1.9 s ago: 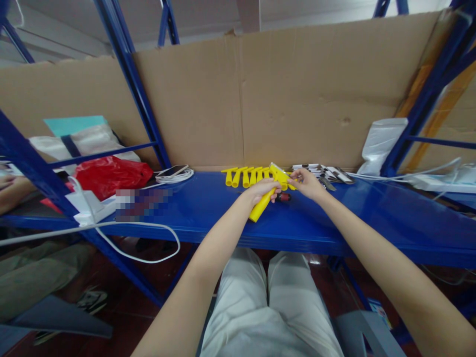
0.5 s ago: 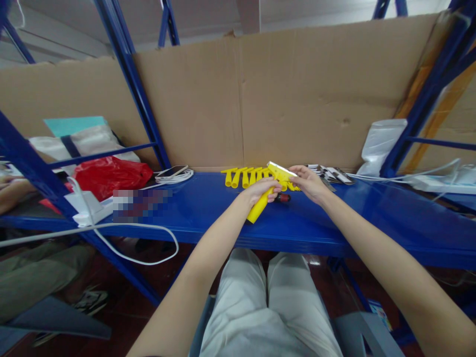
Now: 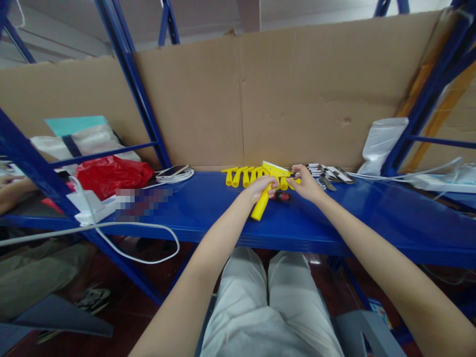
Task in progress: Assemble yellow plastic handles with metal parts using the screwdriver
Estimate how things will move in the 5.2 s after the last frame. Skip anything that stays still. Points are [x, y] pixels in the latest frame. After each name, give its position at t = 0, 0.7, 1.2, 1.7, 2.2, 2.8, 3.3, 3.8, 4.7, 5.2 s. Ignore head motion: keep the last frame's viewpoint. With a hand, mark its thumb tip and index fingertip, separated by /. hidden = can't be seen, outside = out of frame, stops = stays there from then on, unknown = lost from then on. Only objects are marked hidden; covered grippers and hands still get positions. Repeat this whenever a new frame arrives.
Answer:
red and black screwdriver: [283, 196] [285, 185] [304, 171] [310, 163] [311, 162] [310, 165] [311, 166] [311, 164] [306, 168] [307, 165]
left hand: [278, 183]/[275, 180] [269, 180]/[267, 177] [271, 182]/[268, 178] [272, 182]/[269, 179] [271, 183]/[269, 180] [271, 184]/[269, 180] [271, 186]/[269, 182] [269, 184]/[267, 180] stops
right hand: [284, 178]/[289, 172] [284, 188]/[286, 186] [314, 155]/[316, 157] [330, 150]/[327, 151] [330, 149]/[330, 154] [326, 152]/[328, 156] [327, 154]/[328, 157] [327, 148]/[325, 156] [320, 155]/[323, 161] unknown

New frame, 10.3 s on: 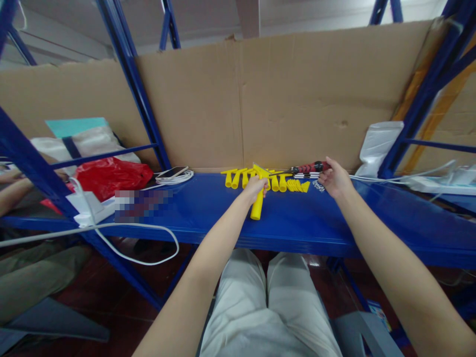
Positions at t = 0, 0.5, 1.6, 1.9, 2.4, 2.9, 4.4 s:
red and black screwdriver: [307, 169] [307, 165] [308, 167] [307, 167] [307, 165] [307, 167] [292, 183]
right hand: [322, 152]/[328, 166] [325, 150]/[326, 163] [322, 150]/[329, 166] [322, 151]/[329, 166] [316, 153]/[324, 164] [317, 153]/[324, 163] [296, 174]/[303, 180]

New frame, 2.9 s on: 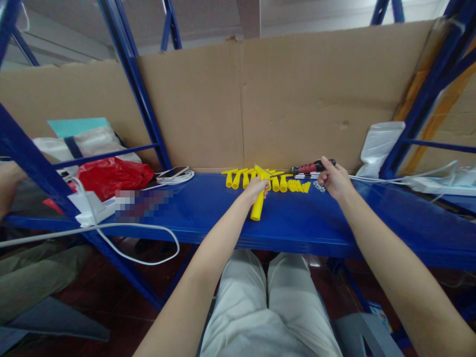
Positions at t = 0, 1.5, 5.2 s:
red and black screwdriver: [308, 168] [293, 183] [286, 194]
left hand: [268, 185]/[266, 183] [267, 183]/[267, 181] [272, 194]/[281, 182]
right hand: [318, 153]/[325, 164] [296, 174]/[304, 180] [313, 193]/[313, 194]

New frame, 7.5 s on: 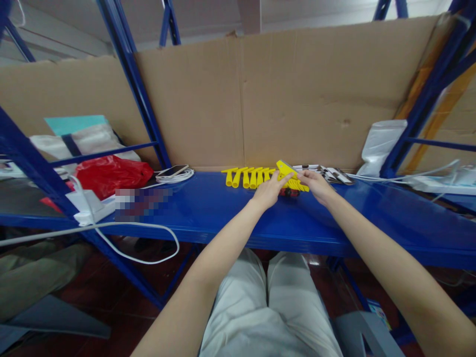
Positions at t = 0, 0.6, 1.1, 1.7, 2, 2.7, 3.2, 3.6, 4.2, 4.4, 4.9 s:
yellow plastic scraper handle: [278, 185] [265, 188] [268, 189] [271, 192] [271, 193] [275, 195] stops
left hand: [272, 189]/[292, 174] [273, 184]/[264, 161] [276, 185]/[270, 167] [281, 191]/[280, 171] [281, 192]/[279, 170] [286, 195]/[289, 171] stops
right hand: [292, 173]/[296, 178] [326, 184]/[325, 185] [322, 188]/[320, 191] [318, 188]/[317, 189] [318, 188]/[316, 189] [293, 172]/[297, 175] [291, 173]/[295, 176] [291, 172]/[296, 175] [292, 173]/[296, 173] [291, 173]/[297, 172] [291, 174]/[294, 175]

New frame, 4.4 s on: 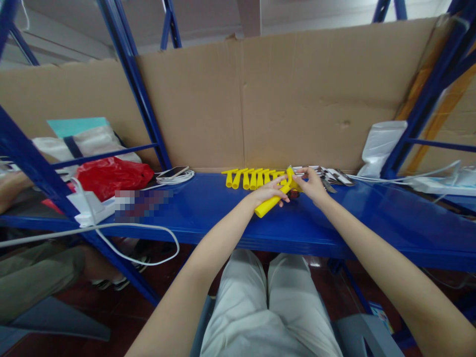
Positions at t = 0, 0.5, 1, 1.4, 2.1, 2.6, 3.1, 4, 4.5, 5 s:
yellow plastic scraper handle: [275, 197] [276, 197] [277, 198] [267, 190] [263, 188] [267, 192] stops
red and black screwdriver: [293, 194] [293, 194] [293, 194] [284, 192] [299, 178] [321, 166] [321, 165] [319, 163] [316, 166] [313, 164]
left hand: [286, 197]/[290, 173] [286, 199]/[292, 174] [287, 198]/[293, 173] [278, 184]/[266, 167] [271, 183]/[262, 168] [276, 190]/[272, 171] [278, 192]/[277, 173] [277, 190]/[274, 171] [278, 189]/[271, 170] [276, 190]/[268, 169]
right hand: [291, 175]/[297, 173] [291, 175]/[294, 176] [291, 173]/[292, 172] [287, 192]/[290, 193] [311, 160]/[314, 170] [345, 155]/[342, 161] [345, 155]/[343, 161] [341, 150]/[336, 156] [335, 152]/[334, 157] [335, 149]/[330, 163]

